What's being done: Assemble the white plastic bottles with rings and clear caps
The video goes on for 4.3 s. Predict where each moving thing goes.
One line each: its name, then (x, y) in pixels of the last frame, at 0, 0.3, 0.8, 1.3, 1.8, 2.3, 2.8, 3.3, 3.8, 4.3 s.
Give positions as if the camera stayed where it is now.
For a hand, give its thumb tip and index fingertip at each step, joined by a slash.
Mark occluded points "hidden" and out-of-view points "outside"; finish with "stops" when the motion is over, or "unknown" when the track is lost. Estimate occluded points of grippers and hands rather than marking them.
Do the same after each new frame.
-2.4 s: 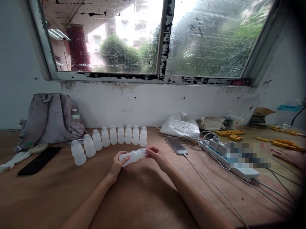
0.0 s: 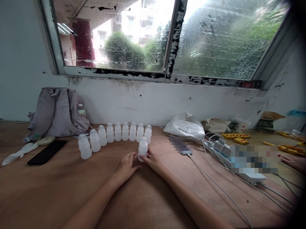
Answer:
white plastic bottle: (143, 149) (157, 140) stops
clear bottle cap: (144, 140) (158, 132) (158, 130) stops
white plastic bottle: (85, 148) (85, 148) (85, 148) (85, 148) (85, 148) (85, 148) (85, 148) (80, 147) (140, 155) (140, 161)
clear bottle cap: hidden hidden hidden hidden hidden hidden hidden (77, 138) (112, 147) (150, 158)
left hand: (140, 166)/(138, 156) (139, 164)/(137, 155) (132, 158)/(131, 151) (127, 154)/(124, 149) (126, 153)/(121, 146) (127, 154)/(122, 148) (118, 151)/(119, 147) (88, 145)/(79, 144) (140, 159)/(142, 149) (143, 166)/(142, 155)
right hand: (142, 156)/(143, 150) (154, 146)/(156, 141) (155, 144)/(156, 141) unknown

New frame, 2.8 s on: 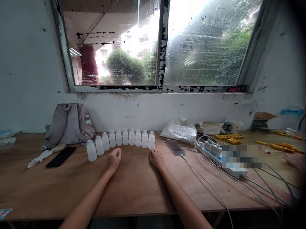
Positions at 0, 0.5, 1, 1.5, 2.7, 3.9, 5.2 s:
white plastic bottle: (91, 151) (88, 151) (137, 155) (137, 160) (127, 154) (133, 159) (134, 157)
clear bottle cap: hidden (86, 143) (114, 150) (145, 157) (131, 150) (139, 155) hidden
left hand: (119, 153)/(120, 150) (95, 149)/(87, 149) (137, 158)/(138, 150) (140, 164)/(138, 155) (130, 156)/(127, 150) (137, 162)/(135, 153) (137, 160)/(135, 153)
right hand: (151, 154)/(150, 155) (147, 154)/(145, 155) (145, 153)/(143, 153) (147, 151)/(148, 159) (144, 157)/(142, 148) (138, 154)/(138, 155) (151, 153)/(148, 146)

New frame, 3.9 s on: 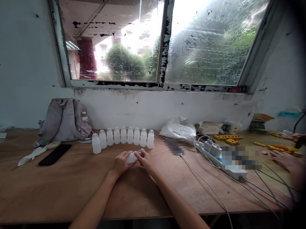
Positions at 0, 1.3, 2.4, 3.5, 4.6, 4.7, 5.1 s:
white plastic bottle: (131, 158) (132, 156) (131, 155) (133, 158) (89, 149) stops
clear bottle cap: (137, 155) hidden hidden hidden (152, 152) stops
white screw ring: hidden (136, 152) (135, 152) (139, 152) (139, 158) stops
left hand: (135, 161)/(133, 152) (135, 160)/(133, 152) (135, 159)/(132, 152) (136, 160)/(135, 155) (98, 145)/(80, 146) (104, 145)/(89, 142) (130, 157)/(129, 149)
right hand: (136, 153)/(136, 154) (149, 152)/(147, 145) (146, 149)/(144, 149) (144, 149)/(142, 148) (140, 156)/(140, 157) stops

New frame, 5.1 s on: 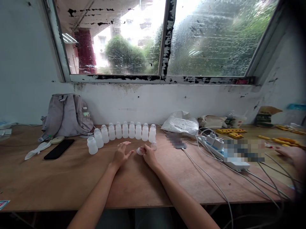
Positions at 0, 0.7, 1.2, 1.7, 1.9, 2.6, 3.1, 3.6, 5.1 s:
white plastic bottle: (99, 139) (99, 139) (99, 139) (99, 139) (99, 139) (100, 139) (120, 132) (133, 146) (129, 149)
white screw ring: (140, 151) (131, 151) (114, 147) stops
clear bottle cap: hidden hidden hidden hidden hidden hidden (120, 124) (133, 137) hidden
left hand: (132, 151)/(131, 143) (132, 154)/(133, 146) (115, 148)/(115, 148) (114, 148)/(112, 145) (114, 149)/(112, 144) (101, 132)/(97, 129) (124, 132)/(118, 126) (138, 149)/(133, 141) (131, 144)/(132, 144)
right hand: (143, 149)/(141, 151) (140, 151)/(136, 145) (136, 146)/(135, 145) (139, 147)/(137, 146) (138, 148)/(136, 149) (139, 148)/(136, 147) (141, 143)/(138, 141) (137, 139)/(135, 136) (149, 143)/(150, 141)

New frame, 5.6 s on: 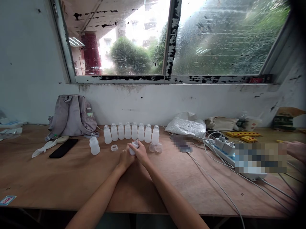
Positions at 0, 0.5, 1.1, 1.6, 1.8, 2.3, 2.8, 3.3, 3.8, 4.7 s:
white plastic bottle: (132, 150) (135, 155) (130, 154) (133, 157) (131, 157) (134, 154) (103, 139) (102, 142) stops
white screw ring: (134, 146) (136, 151) (133, 142) (139, 147) (138, 146) (141, 142) (138, 147) (133, 156) (133, 154) (131, 151)
clear bottle nipple: hidden hidden (135, 138) (141, 143) (140, 142) (143, 139) hidden hidden hidden (134, 151)
left hand: (137, 153)/(133, 147) (139, 158)/(138, 153) (133, 149)/(138, 149) (136, 148)/(141, 152) (133, 145)/(140, 152) (136, 149)/(137, 146) (108, 137)/(102, 131) (108, 139)/(101, 135) (119, 138)/(119, 132) (135, 154)/(133, 149)
right hand: (130, 145)/(131, 143) (133, 143)/(133, 144) (139, 139)/(137, 140) (141, 138)/(143, 143) (141, 138)/(142, 143) (144, 136)/(142, 135) (140, 141)/(138, 142) (133, 151)/(133, 153) (133, 152)/(134, 153) (139, 151)/(134, 147)

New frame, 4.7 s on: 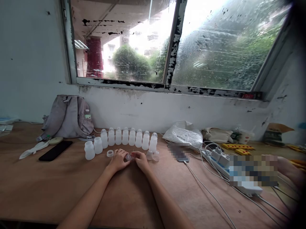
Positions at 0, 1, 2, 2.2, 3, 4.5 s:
white plastic bottle: (104, 139) (104, 139) (104, 139) (104, 139) (108, 140) (132, 161)
white screw ring: (127, 158) (117, 154) stops
left hand: (131, 161)/(130, 156) (120, 154)/(116, 151) (118, 154)/(112, 146) (118, 154)/(113, 146) (109, 132)/(106, 129) (136, 162)/(135, 156)
right hand: (135, 158)/(131, 154) (138, 157)/(134, 150) (137, 156)/(134, 151) (137, 156)/(134, 151) (138, 155)/(136, 151) (137, 145)/(134, 149)

